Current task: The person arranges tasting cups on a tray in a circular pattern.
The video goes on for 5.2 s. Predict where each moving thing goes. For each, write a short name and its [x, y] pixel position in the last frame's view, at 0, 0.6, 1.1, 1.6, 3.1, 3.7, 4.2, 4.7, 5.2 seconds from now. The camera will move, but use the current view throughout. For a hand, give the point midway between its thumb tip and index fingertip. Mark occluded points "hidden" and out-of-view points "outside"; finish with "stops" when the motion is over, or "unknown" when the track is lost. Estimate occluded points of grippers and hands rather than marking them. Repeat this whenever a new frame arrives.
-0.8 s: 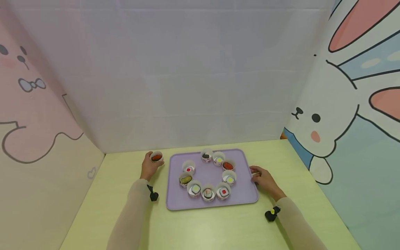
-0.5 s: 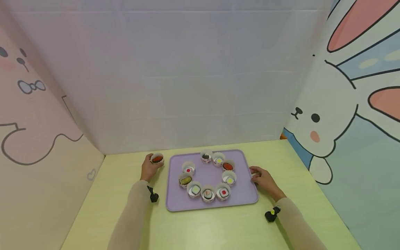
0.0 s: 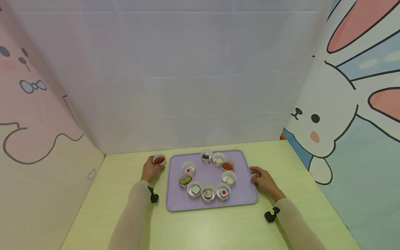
small paper cup with red-topped sushi: [159, 160] [158, 161] [155, 158] [158, 153] [192, 150] [195, 153] stops
left hand: [158, 162] [157, 162] [155, 160] [159, 154] [192, 151] [195, 155] stops

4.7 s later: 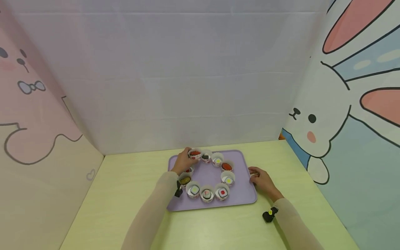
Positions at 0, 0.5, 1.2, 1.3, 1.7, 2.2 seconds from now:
left hand: [195, 155] [194, 154] [194, 154] [193, 153] [189, 150] [183, 152]

